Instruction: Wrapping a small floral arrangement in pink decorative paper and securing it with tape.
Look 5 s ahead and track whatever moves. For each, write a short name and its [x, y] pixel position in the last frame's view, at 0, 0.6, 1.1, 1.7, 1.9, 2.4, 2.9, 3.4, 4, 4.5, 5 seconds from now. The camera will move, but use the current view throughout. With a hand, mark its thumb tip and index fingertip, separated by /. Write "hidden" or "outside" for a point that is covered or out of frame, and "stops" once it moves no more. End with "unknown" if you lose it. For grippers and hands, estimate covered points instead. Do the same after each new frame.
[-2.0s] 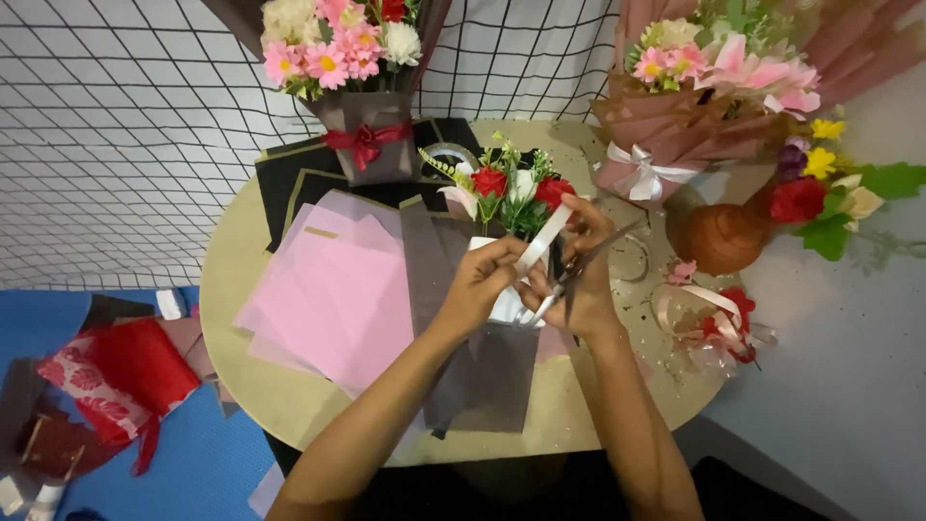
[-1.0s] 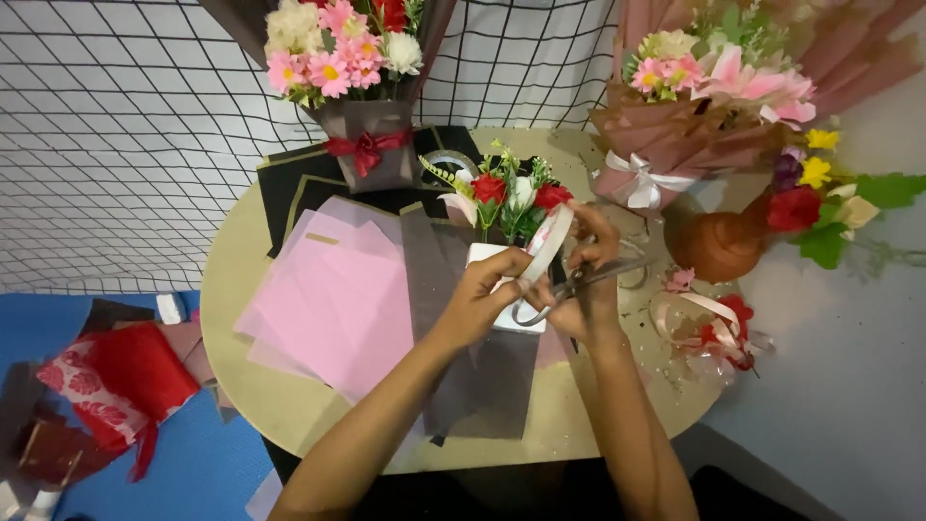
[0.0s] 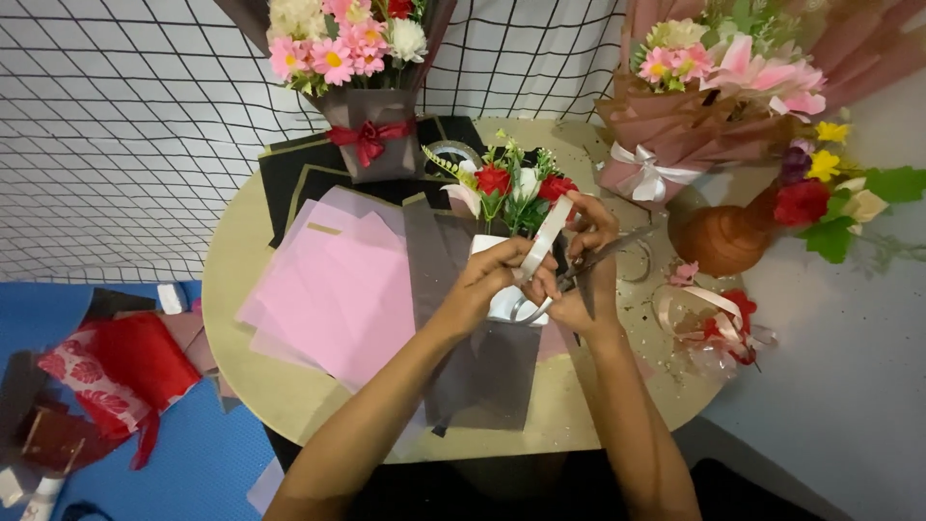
roll of clear tape: [547, 239] [548, 236] [544, 241] [556, 232] [564, 225] [580, 219] [615, 217] [592, 246] [587, 279] [573, 268] [578, 266]
metal scissors: [574, 271] [571, 271] [566, 272] [582, 265] [579, 269] [598, 239] [633, 235] [625, 245] [642, 244] [664, 268] [661, 268]
left hand: [523, 280]/[557, 262] [528, 283]/[554, 261] [527, 284]/[546, 265] [526, 260]/[529, 212] [529, 256]/[536, 234] [549, 221]/[551, 222] [621, 199]/[625, 194] [627, 212]/[638, 192] [639, 217]/[637, 184] [613, 186]/[613, 183] [618, 185]/[619, 186]
right hand: [512, 264]/[563, 219] [518, 274]/[580, 204] [507, 282]/[583, 201] [521, 275]/[583, 207] [525, 271]/[603, 189] [547, 260]/[603, 216] [596, 233]/[625, 215] [556, 265]/[599, 221] [585, 287]/[610, 211] [632, 279]/[652, 209] [653, 322]/[648, 265]

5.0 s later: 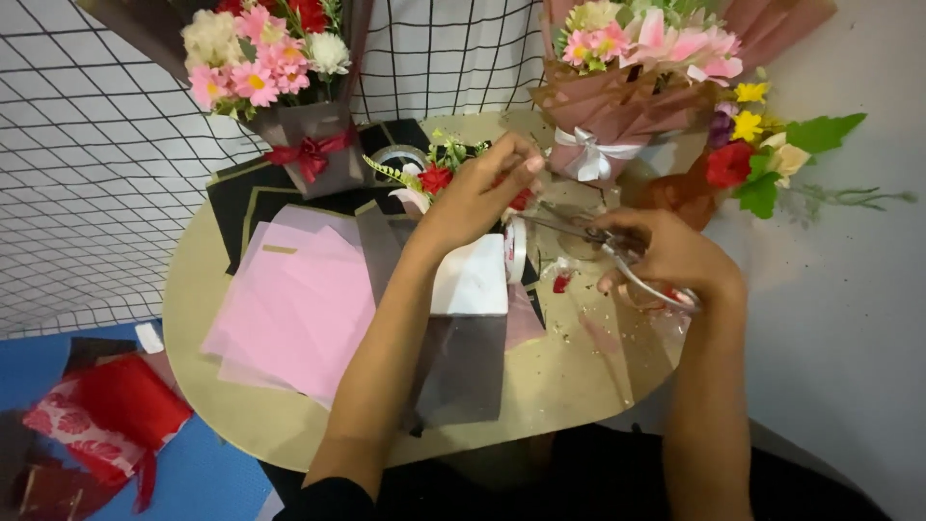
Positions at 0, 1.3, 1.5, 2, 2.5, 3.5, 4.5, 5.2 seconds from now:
metal scissors: [605, 240] [608, 240] [600, 241] [612, 245] [598, 252] [607, 248] [622, 251] [595, 256]
left hand: [539, 166]/[543, 166] [534, 187]/[539, 105] [540, 176]/[543, 111] [539, 226]/[569, 119] [534, 204]/[537, 92] [528, 177]/[551, 104] [535, 191]/[535, 206] [534, 172]/[538, 206]
right hand: [603, 294]/[593, 239] [604, 299]/[596, 240] [600, 298]/[591, 244] [613, 287]/[602, 245] [588, 308]/[586, 240] [608, 296]/[592, 247] [614, 310]/[607, 245] [589, 308]/[577, 256]

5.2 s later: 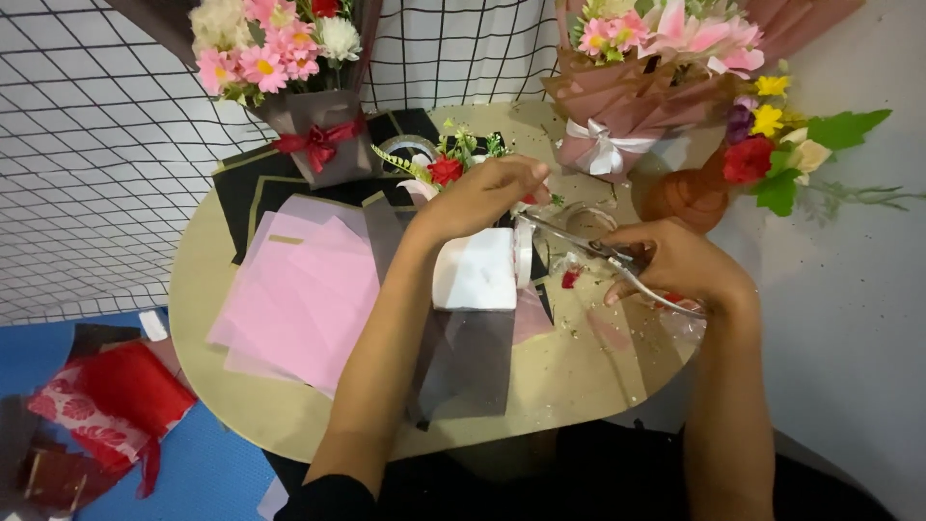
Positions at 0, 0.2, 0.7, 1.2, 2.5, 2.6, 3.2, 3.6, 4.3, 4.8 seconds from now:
roll of clear tape: [524, 250] [523, 249] [527, 249] [529, 252] [526, 257] [527, 256] [559, 265] [559, 265] [559, 265] hidden
metal scissors: [608, 253] [608, 252] [619, 253] [620, 249] [606, 249] [607, 249] [616, 235] [586, 246] hidden hidden
left hand: [551, 167]/[552, 202] [551, 183]/[554, 171] [522, 215]/[547, 110] [540, 222]/[554, 126] [538, 212]/[549, 129] [538, 212]/[548, 129] [547, 190]/[540, 112] [578, 230]/[587, 124] [593, 230]/[646, 170] [603, 214]/[674, 240]
right hand: [600, 306]/[588, 253] [600, 302]/[591, 252] [606, 297]/[597, 249] [609, 294]/[601, 251] [626, 287]/[608, 260] [628, 282]/[612, 260] [649, 266]/[617, 233] [592, 257]/[593, 233] [523, 211]/[515, 194] [551, 245]/[544, 234]

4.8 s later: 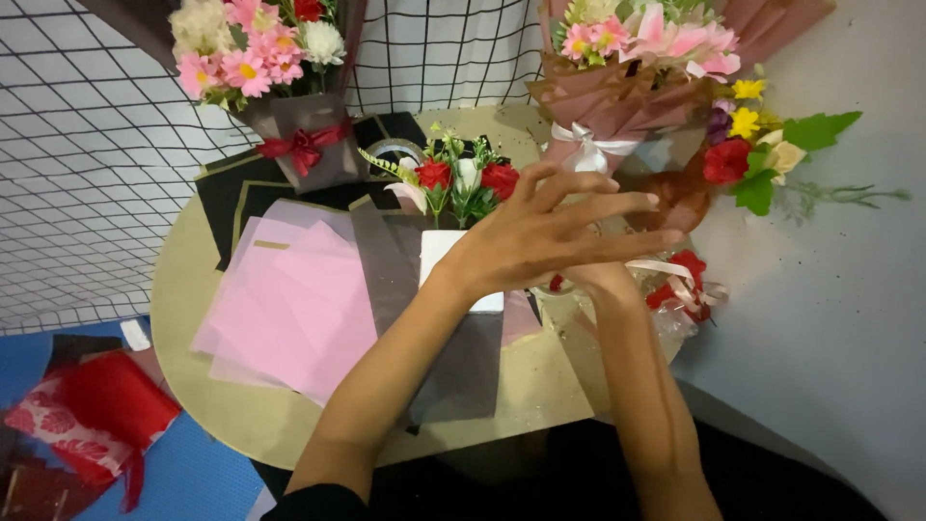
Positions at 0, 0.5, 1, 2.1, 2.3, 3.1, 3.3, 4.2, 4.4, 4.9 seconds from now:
left hand: [589, 221]/[658, 247] [603, 251]/[653, 224] [604, 214]/[677, 265] [600, 279]/[613, 243] [599, 286]/[609, 267] [619, 314]/[617, 297] [618, 302]/[622, 274] [607, 297]/[619, 274] [616, 328]/[653, 255] [599, 320]/[651, 276]
right hand: [538, 250]/[531, 239] [554, 272]/[544, 264] [512, 237]/[501, 231] [547, 197]/[517, 184] [540, 217]/[517, 205] [505, 221]/[498, 215] [504, 227]/[501, 218] [501, 233]/[496, 227] [503, 235]/[501, 227] [505, 239]/[504, 232]

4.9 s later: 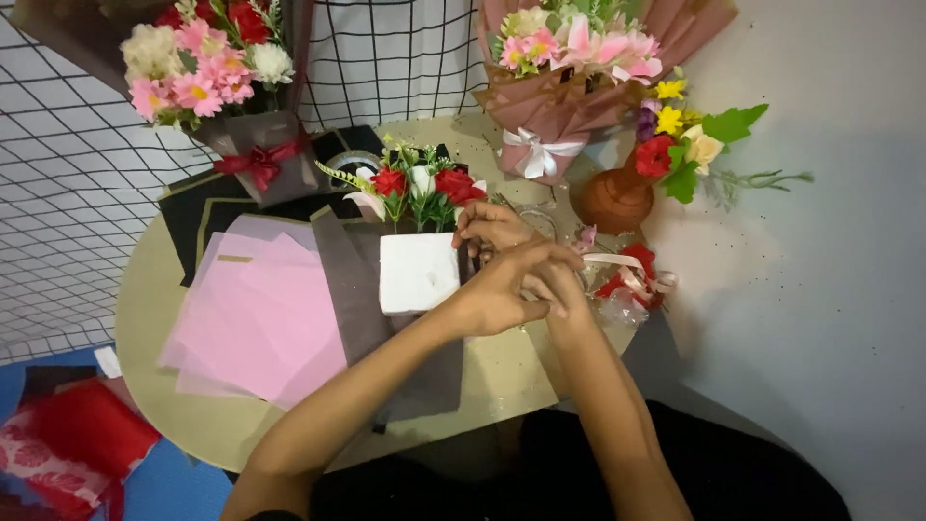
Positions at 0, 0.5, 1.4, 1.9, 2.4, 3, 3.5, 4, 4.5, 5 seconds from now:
red and white flower arrangement in white foam block: [420, 233] [420, 233] [420, 233] [420, 233] [420, 233] [420, 233] [417, 233] [419, 230] [355, 204] [383, 216]
left hand: [542, 299]/[585, 255] [560, 291]/[596, 275] [401, 223]/[407, 178] [365, 199]/[381, 181] [320, 211]/[340, 195] [379, 224]/[373, 225] [407, 254]/[368, 232] [416, 261]/[391, 253] [352, 230]/[345, 233] [387, 256]/[362, 226]
right hand: [461, 233]/[459, 227] [457, 236]/[452, 229] [434, 222]/[425, 230] [407, 230]/[410, 230] [337, 317]/[326, 292] [509, 239]/[507, 234] [436, 271]/[441, 260] [448, 269]/[462, 252] [507, 230]/[505, 216] [349, 321]/[336, 284]

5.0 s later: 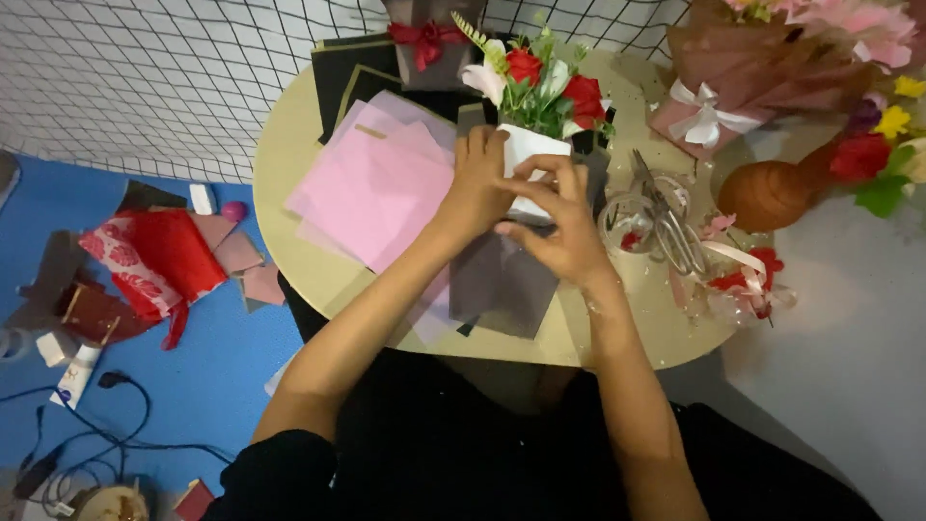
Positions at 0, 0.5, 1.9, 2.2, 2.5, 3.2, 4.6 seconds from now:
red and white flower arrangement in white foam block: [537, 136] [532, 132] [532, 132] [532, 132] [532, 132] [568, 81] [575, 100]
dark grey translucent wrapping sheet: [506, 250] [506, 250] [506, 250] [506, 250] [506, 250] [522, 239] [604, 38]
left hand: [520, 178]/[508, 140] [495, 171]/[489, 150] [498, 312]/[483, 254] [497, 312]/[484, 255] [494, 310]/[496, 277] [472, 243]/[455, 212] [534, 146]/[512, 112]
right hand: [495, 224]/[497, 183] [520, 263]/[521, 257] [507, 258]/[529, 228] [502, 269]/[531, 231] [539, 224]/[549, 221] [575, 130]/[594, 164] [576, 153]/[635, 106]

